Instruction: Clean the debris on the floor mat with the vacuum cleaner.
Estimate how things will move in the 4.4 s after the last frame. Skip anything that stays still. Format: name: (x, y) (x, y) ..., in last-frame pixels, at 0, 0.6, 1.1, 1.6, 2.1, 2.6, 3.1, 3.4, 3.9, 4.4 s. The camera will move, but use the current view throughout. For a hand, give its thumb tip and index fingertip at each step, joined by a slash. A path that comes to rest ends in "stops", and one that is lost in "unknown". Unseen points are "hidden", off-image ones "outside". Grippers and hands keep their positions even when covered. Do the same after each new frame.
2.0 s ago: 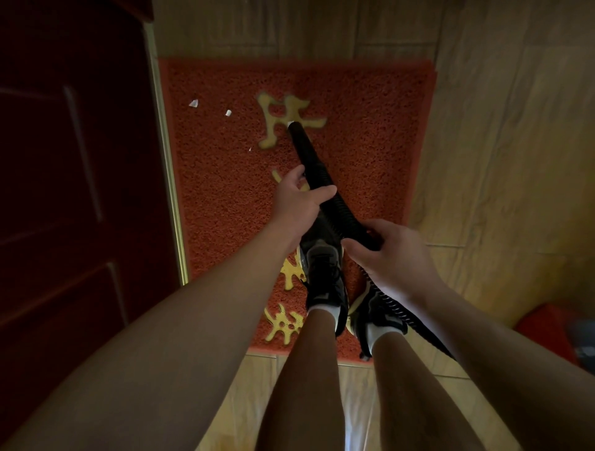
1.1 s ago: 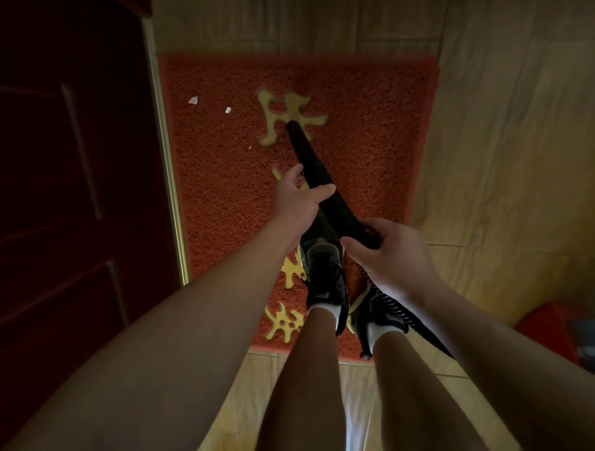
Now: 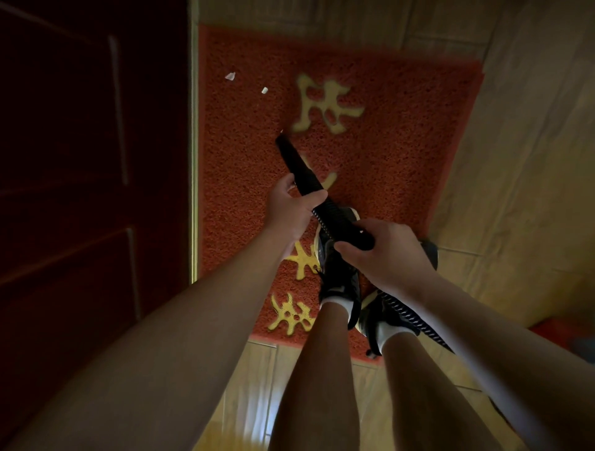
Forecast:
black vacuum hose with nozzle: (325, 211) (326, 206) (323, 213) (317, 197) (311, 166) (313, 156) (297, 144) (289, 132) (286, 142) (288, 193)
left hand: (327, 187)/(310, 174) (327, 182)/(310, 168) (323, 188)/(309, 175) (316, 172)/(291, 157) (307, 143)/(285, 131) (310, 135)/(284, 124) (293, 124)/(271, 115) (286, 114)/(268, 105) (283, 125)/(267, 114) (283, 174)/(265, 162)
right hand: (339, 241)/(343, 235) (338, 234)/(344, 236) (335, 241)/(340, 236) (331, 225)/(335, 222) (320, 192)/(331, 201) (322, 181)/(333, 191) (305, 169)/(325, 182) (295, 156)/(315, 168) (291, 165)/(308, 172) (292, 217)/(313, 226)

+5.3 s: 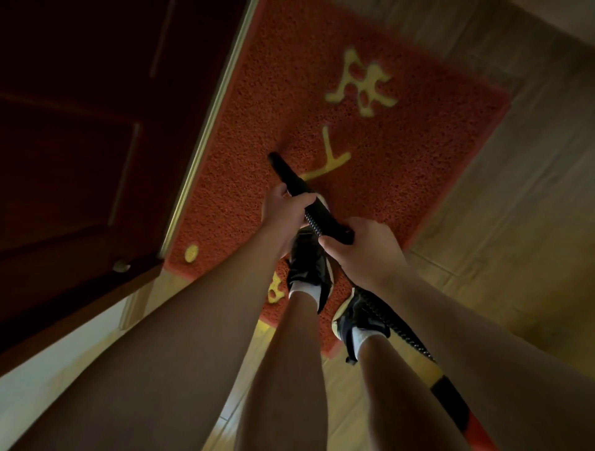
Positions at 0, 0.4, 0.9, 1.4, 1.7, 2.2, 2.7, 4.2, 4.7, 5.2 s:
black vacuum hose with nozzle: (318, 215) (312, 239) (300, 266) (306, 293) (316, 319) (306, 344) (294, 383) outside outside outside
left hand: (312, 195)/(305, 187) (307, 219)/(302, 209) (299, 248)/(295, 237) (306, 273)/(299, 258) (315, 294)/(304, 275) (304, 322)/(290, 294) (297, 366)/(286, 327) outside outside outside/(438, 442)
right hand: (321, 236)/(338, 246) (314, 263)/(332, 275) (297, 289)/(312, 299) (305, 317)/(321, 335) (316, 344)/(336, 365) (305, 378)/(320, 383) (291, 420)/(304, 414) outside outside outside

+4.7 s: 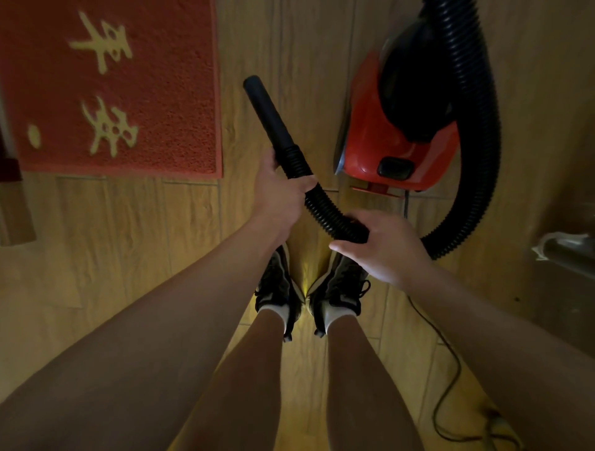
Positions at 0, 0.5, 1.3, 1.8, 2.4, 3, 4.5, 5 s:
black vacuum hose with nozzle: (320, 206) (336, 201) (349, 201) (357, 199) (354, 203) (334, 206) (264, 205) (263, 204)
left hand: (314, 179)/(292, 150) (329, 172)/(304, 141) (339, 170)/(317, 135) (346, 167)/(323, 133) (343, 169)/(321, 136) (318, 170)/(302, 143) (200, 156)/(207, 160) (195, 158)/(200, 162)
right hand: (330, 241)/(341, 236) (346, 231)/(356, 221) (395, 163)/(420, 160) (397, 162)/(423, 158) (398, 163)/(422, 161) (366, 170)/(385, 162) (224, 94)/(234, 56) (210, 76)/(226, 50)

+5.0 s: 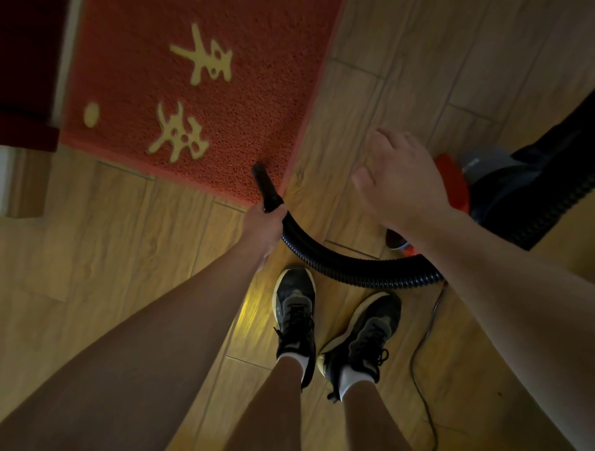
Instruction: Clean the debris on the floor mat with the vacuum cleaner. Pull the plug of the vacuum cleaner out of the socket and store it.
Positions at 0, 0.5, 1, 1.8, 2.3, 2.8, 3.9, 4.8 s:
black vacuum hose with nozzle: (325, 261) (357, 276) stops
left hand: (285, 206)/(280, 206) (297, 176)/(277, 165) (316, 57)/outside unknown
right hand: (366, 166)/(375, 142) (400, 151)/(401, 129) outside unknown

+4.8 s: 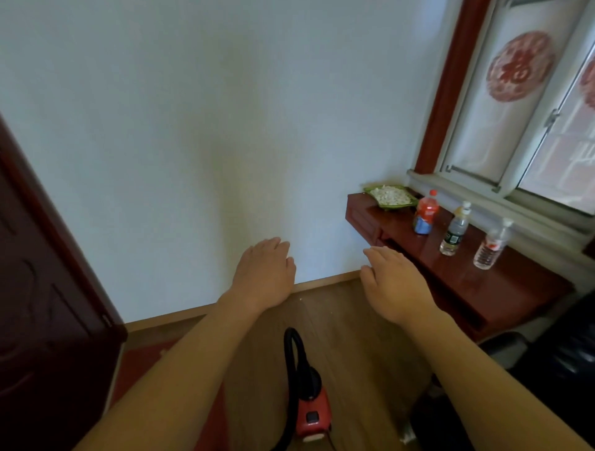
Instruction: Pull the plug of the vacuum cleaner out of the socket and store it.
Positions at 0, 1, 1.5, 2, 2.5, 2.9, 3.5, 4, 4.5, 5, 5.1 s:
left hand: (289, 255)/(286, 239) (303, 300)/(302, 277) (407, 354)/(412, 323) outside unknown
right hand: (365, 264)/(366, 249) (391, 319)/(395, 298) (545, 442)/(559, 408) unknown

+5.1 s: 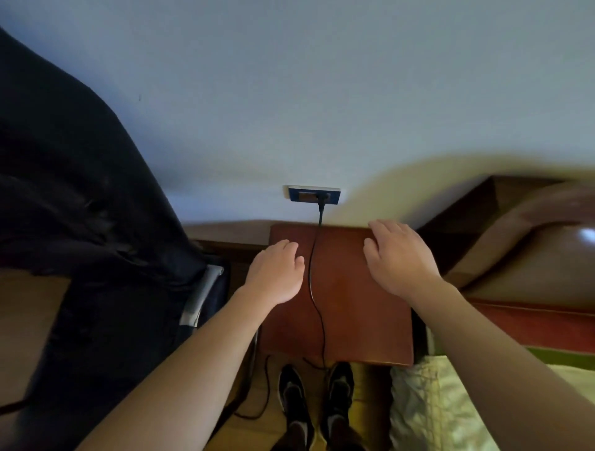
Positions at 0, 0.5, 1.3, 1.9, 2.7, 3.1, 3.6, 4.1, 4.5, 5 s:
black power plug with cord: (322, 199) (322, 199) (322, 200) (321, 199) (322, 200) (321, 200) (325, 239) (327, 246) (338, 252) (359, 311)
left hand: (299, 253)/(294, 240) (314, 257)/(310, 259) (310, 258)/(311, 260) (313, 260)/(315, 263) (309, 258)/(312, 264) (308, 257)/(312, 262) (307, 303)/(312, 307) (303, 323)/(308, 324) (305, 349)/(313, 353) outside
right hand: (370, 238)/(374, 232) (360, 238)/(363, 233) (325, 204)/(325, 216) (320, 203)/(315, 214) (321, 204)/(315, 215) (322, 203)/(315, 212) (323, 245)/(316, 253) (324, 255)/(315, 261) (333, 267)/(324, 278) (357, 359)/(344, 381)

